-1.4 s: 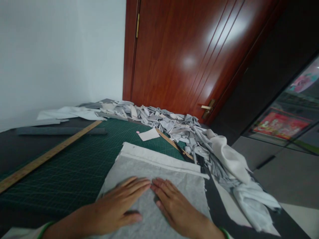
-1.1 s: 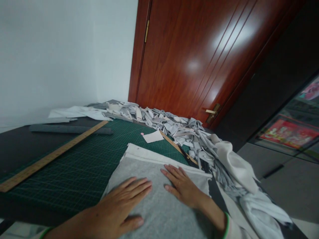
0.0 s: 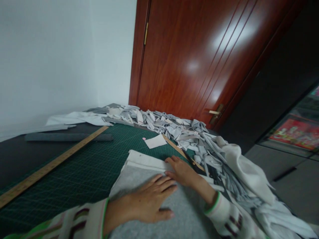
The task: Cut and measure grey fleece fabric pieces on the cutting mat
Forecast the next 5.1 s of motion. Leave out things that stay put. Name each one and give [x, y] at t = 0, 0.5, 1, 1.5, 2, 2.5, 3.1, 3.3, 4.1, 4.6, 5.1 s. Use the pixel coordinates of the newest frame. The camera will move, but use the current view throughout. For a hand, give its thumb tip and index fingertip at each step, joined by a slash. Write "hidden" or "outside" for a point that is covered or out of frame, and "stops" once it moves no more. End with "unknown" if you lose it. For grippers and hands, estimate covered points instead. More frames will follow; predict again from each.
grey fleece fabric piece: [164, 200] [163, 203] [164, 207] [164, 207] [160, 200] [156, 196] [157, 197] [156, 199] [154, 193] [153, 192] [153, 190]
left hand: [172, 221]/[178, 189] [175, 218]/[179, 190] [174, 218]/[177, 192] [174, 219]/[179, 189] [176, 220]/[179, 190] [175, 219]/[179, 188] [175, 220]/[178, 191] [175, 219]/[178, 191] [169, 205]/[176, 194] [169, 203]/[173, 198] [168, 194]/[168, 172]
right hand: [167, 172]/[166, 164] [148, 169]/[149, 160] [152, 170]/[146, 165] [156, 165]/[149, 161] [146, 161]/[148, 157] [146, 163]/[145, 161] [141, 166]/[143, 163] [144, 161]/[142, 161] [143, 160]/[139, 160] [137, 159]/[138, 158] [143, 157]/[143, 153]

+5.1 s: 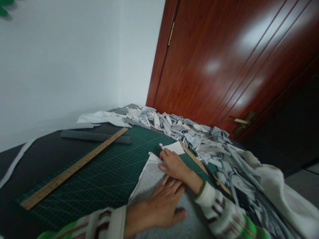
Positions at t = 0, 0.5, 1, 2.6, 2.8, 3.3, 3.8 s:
grey fleece fabric piece: [172, 206] [179, 214] [177, 213] [181, 206] [183, 211] [179, 194] [182, 192]
small white fabric scrap: [175, 148] [175, 148] [175, 148] [207, 128] [205, 143] [198, 150] [198, 150]
black tailor's scissors: [214, 179] [214, 179] [214, 179] [214, 179] [214, 179] [214, 179] [219, 187]
left hand: [190, 217]/[189, 188] [179, 201]/[182, 178] [174, 174]/[176, 163] [190, 190]/[194, 190] [193, 192]/[197, 195] [218, 232]/[219, 235] [213, 233]/outside
right hand: [160, 165]/[161, 160] [193, 182]/[191, 179] [199, 180]/[198, 178] [209, 134]/[208, 133] [208, 149]/[210, 144] [231, 193]/[227, 183] [222, 202]/[225, 191]

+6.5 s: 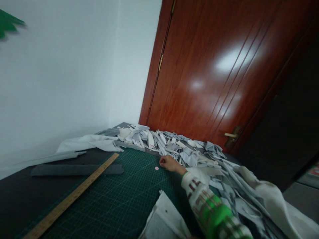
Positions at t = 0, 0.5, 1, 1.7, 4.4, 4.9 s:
grey fleece fabric piece: hidden hidden [162, 226] outside outside outside
pink tailor's chalk: [157, 168] [156, 169] [163, 172] [166, 163] stops
right hand: [158, 164]/[160, 165] [156, 171]/[156, 169] [163, 175]/[162, 173] outside outside outside

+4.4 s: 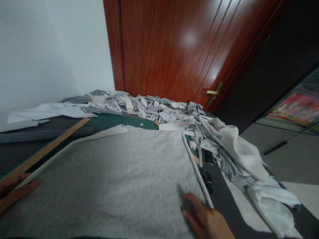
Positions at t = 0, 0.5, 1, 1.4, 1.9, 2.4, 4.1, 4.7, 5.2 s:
grey fleece fabric piece: [117, 185] [122, 184] [129, 159] [129, 159] [129, 159] [129, 159] [129, 159] [133, 161] [138, 159]
black tailor's scissors: [205, 178] [205, 178] [205, 178] [205, 178] [201, 173] [197, 173] [155, 165] stops
short wooden ruler: [195, 158] [195, 158] [195, 158] [195, 158] [195, 158] [195, 158] [195, 158] [195, 158] [187, 142]
right hand: [186, 212]/[183, 200] [201, 204]/[198, 201] [207, 200]/[210, 197] [204, 195]/[202, 203] [205, 179]/[200, 178] [203, 181]/[201, 174] [168, 159]/[169, 156] [197, 154]/[198, 153] [191, 153]/[189, 151]

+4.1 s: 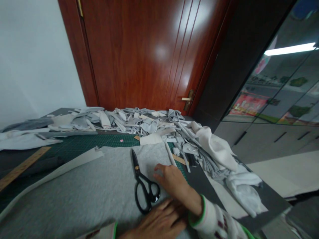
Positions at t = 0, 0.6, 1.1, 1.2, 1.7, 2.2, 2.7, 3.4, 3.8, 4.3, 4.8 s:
grey fleece fabric piece: [107, 191] [114, 188] [119, 184] [118, 183] [120, 185] stops
short wooden ruler: [178, 159] [178, 159] [171, 152] [172, 153] [167, 149] [190, 138] [195, 177] [197, 185] [192, 182] [214, 181] [205, 154]
left hand: [182, 231]/[197, 219] [173, 235]/[192, 211] [165, 170]/[165, 158] [165, 170]/[166, 158] [167, 171]/[168, 161] [174, 172]/[177, 161] [176, 168]/[176, 153] [174, 154]/[176, 148] [174, 155]/[175, 147] [178, 158]/[178, 148] [185, 164]/[178, 146]
right hand: [154, 176]/[155, 171] [182, 162]/[183, 160] [176, 162]/[174, 160] [177, 161]/[177, 156] [174, 158]/[179, 160] [192, 151]/[198, 160] [195, 189]/[198, 203] [199, 199]/[206, 216] [197, 204]/[205, 221] [216, 193]/[224, 209] [207, 164]/[212, 175]

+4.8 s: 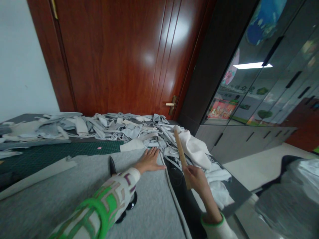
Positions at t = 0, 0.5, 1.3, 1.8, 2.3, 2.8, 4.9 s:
black tailor's scissors: [122, 196] [122, 196] [122, 196] [122, 196] [122, 196] [122, 196] [165, 186]
short wooden ruler: [182, 157] [179, 141] [178, 148] [177, 145] stops
left hand: [166, 168]/[160, 151] [159, 174]/[159, 156] [93, 177]/[101, 161] [87, 178]/[91, 165] [88, 187]/[93, 172] [90, 186]/[95, 172] unknown
right hand: [183, 167]/[188, 177] [181, 147]/[182, 154] [177, 157]/[172, 160] [142, 144]/[144, 143] [114, 153]/[118, 152] unknown

